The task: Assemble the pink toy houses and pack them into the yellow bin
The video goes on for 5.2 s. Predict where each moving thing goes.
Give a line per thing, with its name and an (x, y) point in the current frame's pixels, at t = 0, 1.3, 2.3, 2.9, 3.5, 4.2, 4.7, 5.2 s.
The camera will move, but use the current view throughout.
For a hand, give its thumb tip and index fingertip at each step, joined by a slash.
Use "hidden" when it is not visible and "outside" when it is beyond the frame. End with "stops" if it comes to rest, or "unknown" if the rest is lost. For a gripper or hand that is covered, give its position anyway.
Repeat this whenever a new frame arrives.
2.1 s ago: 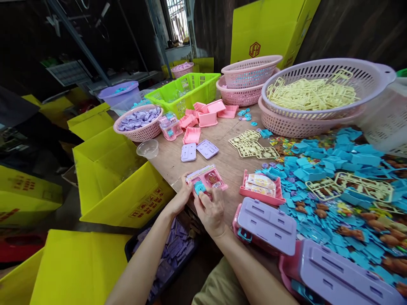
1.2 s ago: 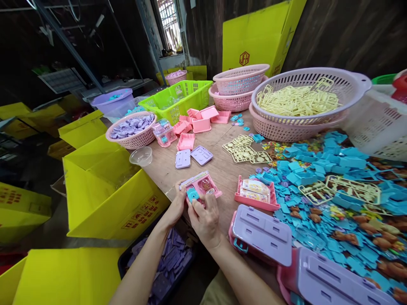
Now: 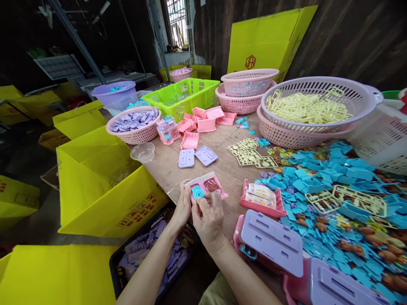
pink toy house with purple roof: (205, 187) (209, 186) (209, 200) (210, 203) (197, 198) (194, 191) (195, 191) (197, 192)
left hand: (187, 184)/(193, 183) (190, 184)/(194, 185) (203, 220)/(200, 195) (208, 226)/(202, 199) (191, 211)/(185, 184) (189, 191)/(185, 186) (190, 195)/(185, 187) (189, 198)/(190, 184)
right hand: (197, 200)/(194, 207) (201, 196)/(197, 201) (205, 226)/(211, 222) (207, 227)/(211, 224) (197, 215)/(206, 203) (187, 200)/(192, 188) (185, 200)/(192, 188) (187, 203)/(191, 191)

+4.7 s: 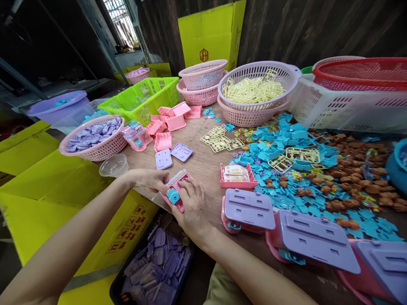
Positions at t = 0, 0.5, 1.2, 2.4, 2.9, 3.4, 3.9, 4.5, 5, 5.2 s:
pink toy house with purple roof: (177, 189) (179, 189) (179, 189) (177, 188) (177, 187) (179, 189) (189, 195) (196, 199) stops
left hand: (172, 194)/(167, 188) (172, 198)/(171, 184) (173, 194)/(175, 185) (171, 191)/(177, 178) unknown
right hand: (169, 200)/(173, 186) (172, 203)/(173, 190) (171, 200)/(174, 192) (172, 199)/(172, 192) (169, 196)/(173, 191) (173, 200)/(174, 194) (187, 219)/(193, 218) (189, 226)/(194, 226) stops

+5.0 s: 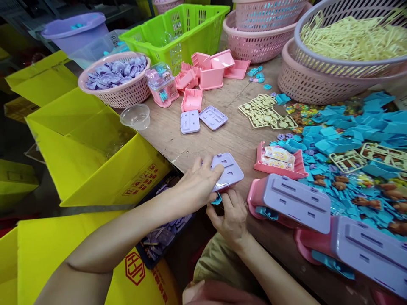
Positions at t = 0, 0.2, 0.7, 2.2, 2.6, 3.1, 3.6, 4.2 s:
pink toy house with purple roof: (225, 175) (225, 176) (229, 178) (216, 181) (229, 219) (248, 198) (284, 227) (315, 192)
left hand: (212, 193)/(219, 178) (212, 194)/(219, 177) (213, 192)/(217, 175) (204, 193)/(201, 168) (194, 170)/(195, 157) (225, 176)/(225, 155) (263, 199)/(272, 171) (268, 210)/(280, 179)
right hand: (211, 199)/(214, 202) (212, 199)/(214, 199) (212, 199)/(213, 199) (206, 185)/(222, 165) (227, 209)/(235, 172) (388, 295)/outside (355, 282)/(381, 234) outside

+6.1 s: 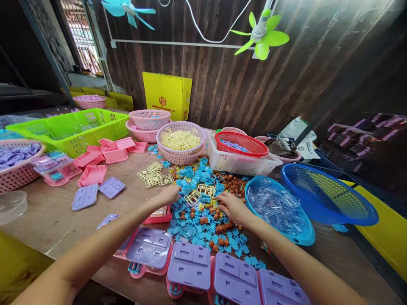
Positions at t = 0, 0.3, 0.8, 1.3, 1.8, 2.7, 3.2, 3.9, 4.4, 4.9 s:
left hand: (178, 197)/(182, 197) (167, 190)/(171, 191) (164, 186)/(166, 186) (175, 186)/(172, 185) (172, 182)/(170, 183) outside outside outside outside outside/(300, 286)
right hand: (218, 206)/(213, 202) (189, 206)/(187, 208) (190, 205)/(186, 207) (197, 209)/(198, 208) (229, 227)/(227, 226) outside outside outside outside outside

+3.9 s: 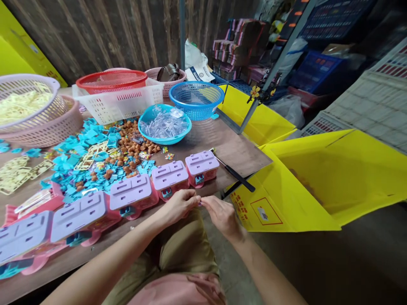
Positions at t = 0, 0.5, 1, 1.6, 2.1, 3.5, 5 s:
left hand: (208, 195)/(196, 206) (197, 175)/(194, 172) (202, 170)/(189, 162) (199, 171)/(190, 159) (199, 172)/(192, 161) (167, 213)/(170, 221) (162, 164)/(164, 168)
right hand: (203, 204)/(197, 204) (207, 188)/(206, 193) (204, 186)/(202, 191) (204, 187)/(201, 191) (203, 185)/(201, 191) (171, 213)/(170, 217) (171, 200)/(172, 206)

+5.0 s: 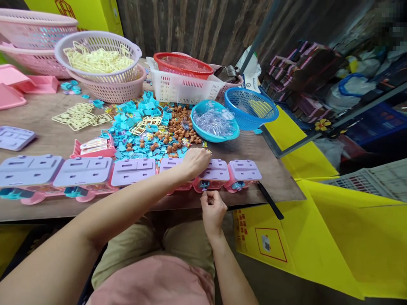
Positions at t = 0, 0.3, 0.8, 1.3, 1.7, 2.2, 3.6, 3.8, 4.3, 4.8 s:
left hand: (207, 157)/(205, 160) (206, 158)/(206, 161) (207, 158)/(207, 161) (206, 156)/(206, 160) (207, 159)/(206, 161) (196, 183)/(200, 197) (165, 209)/(165, 223) (171, 213)/(167, 228) (179, 175)/(173, 165) (178, 173)/(172, 165)
right hand: (207, 192)/(204, 198) (208, 192)/(204, 197) (206, 192)/(203, 198) (212, 188)/(210, 193) (212, 187)/(210, 192) (204, 204)/(201, 201) (169, 210)/(169, 215) (171, 212)/(172, 222) (183, 184)/(183, 187) (177, 189)/(176, 193)

